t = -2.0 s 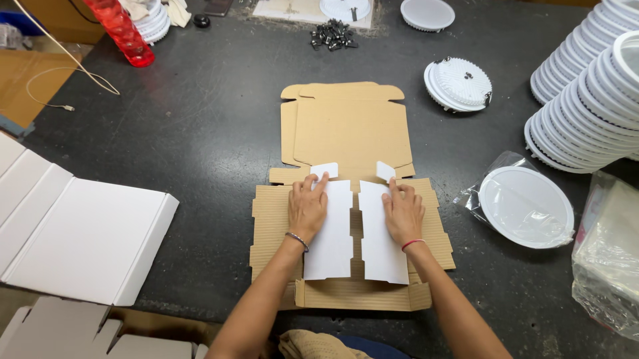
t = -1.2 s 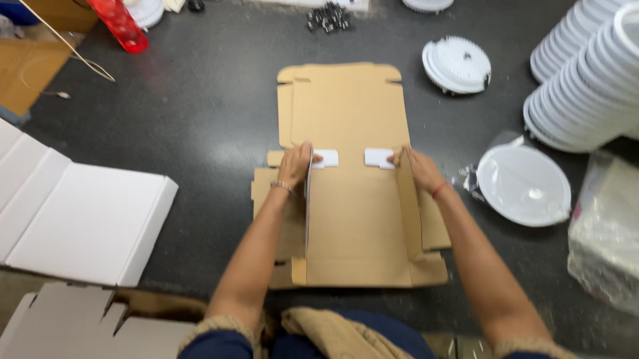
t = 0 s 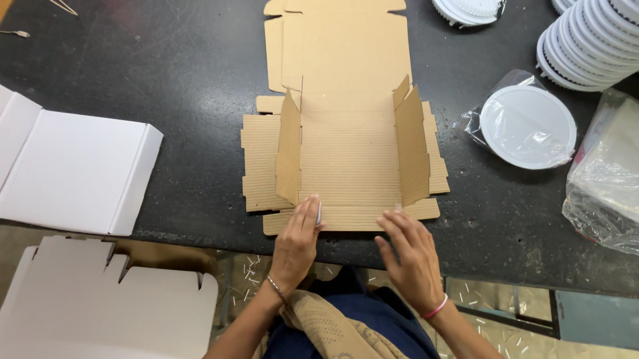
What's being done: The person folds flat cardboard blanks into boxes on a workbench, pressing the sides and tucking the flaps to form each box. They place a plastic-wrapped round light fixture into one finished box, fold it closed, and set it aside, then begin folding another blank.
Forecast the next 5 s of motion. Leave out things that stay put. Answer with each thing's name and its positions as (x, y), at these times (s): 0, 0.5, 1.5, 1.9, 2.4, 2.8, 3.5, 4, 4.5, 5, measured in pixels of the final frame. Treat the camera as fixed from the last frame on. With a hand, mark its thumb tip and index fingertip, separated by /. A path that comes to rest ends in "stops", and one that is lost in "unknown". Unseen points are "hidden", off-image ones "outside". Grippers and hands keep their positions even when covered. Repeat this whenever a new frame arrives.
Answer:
brown and white cardboard box blank: (349, 140) (351, 136) (348, 169) (347, 166) (354, 168) (358, 140) (362, 145) (362, 143) (368, 132) (388, 133)
left hand: (321, 221)/(316, 194) (315, 191)/(309, 169) (267, 132)/(294, 129) (270, 134)/(297, 131) (279, 140)/(297, 148) (304, 132)/(281, 110) (320, 130)/(302, 123) (317, 139)/(292, 115) (311, 160)/(294, 153) (376, 191)/(367, 178)
right hand: (376, 242)/(380, 218) (380, 209)/(368, 204) (455, 155)/(447, 158) (410, 123)/(390, 124) (397, 242)/(380, 238) (378, 214)/(339, 200) (365, 217)/(336, 198) (356, 227)/(360, 206) (367, 204)/(360, 185) (389, 198)/(398, 189)

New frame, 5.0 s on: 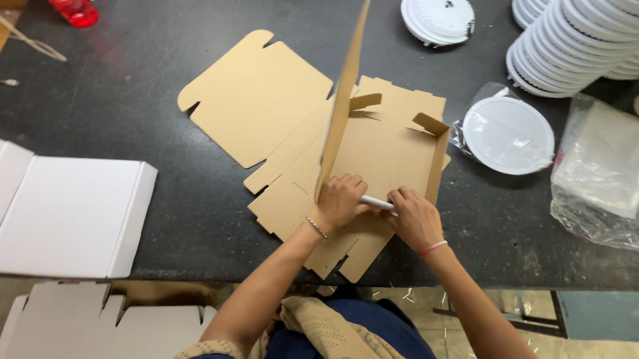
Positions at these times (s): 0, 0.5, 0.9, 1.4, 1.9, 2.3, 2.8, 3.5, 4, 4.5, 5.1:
brown and white cardboard box blank: (377, 150) (381, 146) (351, 118) (373, 139) (362, 153) (364, 153) (361, 147) (359, 149) (359, 145) (344, 147) (344, 148)
plastic-wrapped round white light fixture: (507, 135) (507, 135) (507, 135) (507, 135) (507, 135) (507, 135) (507, 135) (507, 135) (507, 135) (507, 135) (512, 104)
left hand: (371, 207)/(361, 195) (353, 189)/(354, 186) (366, 185)/(354, 157) (317, 187)/(330, 187) (337, 213)/(341, 202) (343, 206)/(335, 208) (347, 202)/(337, 201) (361, 202)/(351, 192) (370, 196)/(347, 200) (376, 241)/(372, 207) (347, 213)/(354, 198)
right hand: (385, 212)/(392, 203) (367, 212)/(378, 198) (405, 178)/(401, 170) (476, 210)/(468, 181) (421, 230)/(406, 215) (418, 208)/(400, 188) (408, 185)/(390, 183) (374, 206)/(377, 182) (372, 196)/(377, 186) (418, 168)/(420, 147) (522, 122)/(522, 118)

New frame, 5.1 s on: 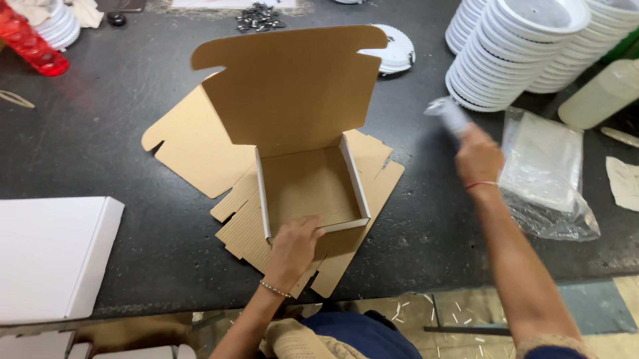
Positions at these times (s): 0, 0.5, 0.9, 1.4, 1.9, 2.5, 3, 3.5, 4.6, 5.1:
brown and white cardboard box blank: (308, 170) (295, 167) (305, 159) (308, 160) (306, 169) (314, 197) (311, 174) (300, 118) (302, 113) (298, 117)
plastic-wrapped round white light fixture: (454, 120) (364, 181) (306, 191) (309, 195) (309, 195) hidden hidden hidden hidden hidden
left hand: (316, 232)/(321, 216) (276, 217)/(262, 200) (275, 222)/(260, 204) (235, 104)/(219, 90) (257, 156)/(245, 121) (280, 261)/(275, 214) (265, 213)/(238, 165) (248, 103)/(237, 91) (241, 73)/(239, 70) (245, 113)/(240, 94)
right hand: (468, 135)/(467, 131) (413, 154)/(404, 154) (349, 164)/(347, 157) (366, 91)/(376, 84) (374, 141)/(364, 117) (365, 252)/(359, 198) (377, 195)/(372, 168) (366, 99)/(364, 78) (364, 71)/(366, 62) (356, 97)/(357, 81)

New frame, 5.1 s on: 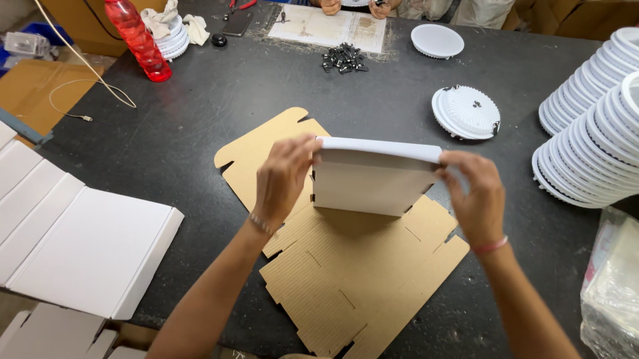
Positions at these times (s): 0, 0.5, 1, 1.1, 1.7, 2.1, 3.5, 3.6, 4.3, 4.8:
brown and white cardboard box blank: (371, 177) (372, 174) (370, 171) (370, 171) (374, 171) (369, 173) (387, 209) (375, 232) (230, 205) (140, 220)
left hand: (319, 160)/(321, 143) (317, 173)/(320, 144) (295, 198)/(319, 148) (297, 200)/(318, 149) (295, 203)/(319, 152) (293, 205)/(319, 155) (284, 223)/(329, 226) (314, 223)/(339, 226) (116, 287)/(135, 263) (113, 286)/(77, 290)
right hand: (438, 170)/(443, 154) (432, 178)/(438, 158) (408, 228)/(413, 224) (390, 256)/(395, 245) (408, 269)/(402, 270) (394, 193)/(427, 149) (458, 200)/(455, 179) (458, 214)/(450, 204) (268, 244)/(266, 227) (179, 272)/(184, 253)

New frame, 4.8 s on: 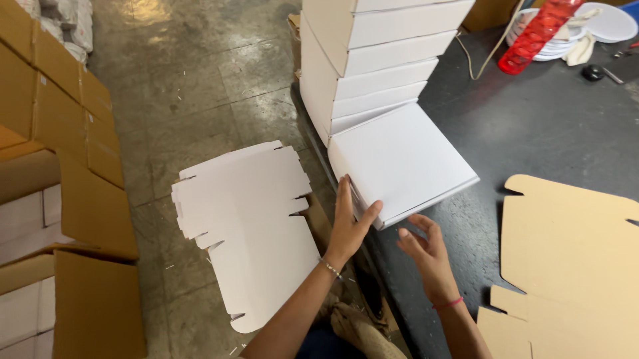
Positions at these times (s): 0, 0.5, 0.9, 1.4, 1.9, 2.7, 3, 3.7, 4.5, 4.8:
brown and white cardboard box blank: (401, 165) (403, 162) (391, 156) (369, 148) stops
brown and white cardboard box blank: (574, 309) (574, 309) (574, 309) (574, 309) outside outside outside outside outside outside
left hand: (378, 203)/(344, 176) (381, 200)/(349, 180) (369, 194)/(342, 172) (396, 251)/(386, 220) outside/(446, 318) (442, 335)/(443, 332) (447, 356)/(452, 345) outside (601, 343)/(582, 325) (578, 357)/(593, 339)
right hand: (406, 234)/(412, 220) (432, 208)/(451, 197) (412, 215)/(425, 200) (539, 344)/(533, 335) outside outside outside outside outside outside

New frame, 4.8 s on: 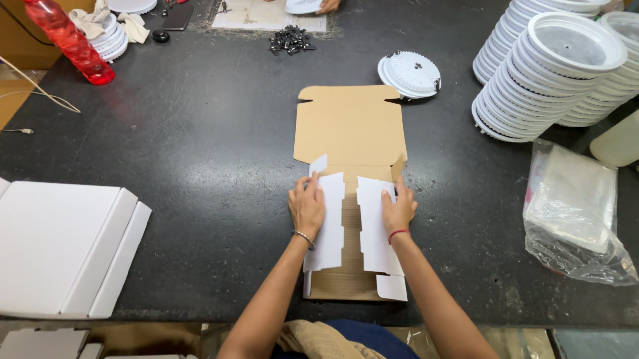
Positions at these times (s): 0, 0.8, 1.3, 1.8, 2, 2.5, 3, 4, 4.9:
brown and white cardboard box blank: (350, 199) (352, 204) (352, 203) (353, 204) (354, 203) (351, 202) (354, 195) (360, 208) (367, 208)
left hand: (320, 188)/(315, 171) (302, 164)/(313, 179) (236, 207)/(250, 208) (334, 313)/(328, 284) (332, 292)/(329, 263) (309, 261)/(302, 235) (291, 152)/(304, 152) (312, 191)/(299, 176) (326, 193)/(306, 183)
right hand: (383, 190)/(399, 174) (406, 162)/(397, 184) (472, 196)/(443, 202) (388, 304)/(389, 292) (384, 307)/(386, 289) (370, 270)/(363, 265) (369, 266)/(364, 262) (357, 282)/(332, 267) (356, 280)/(343, 268)

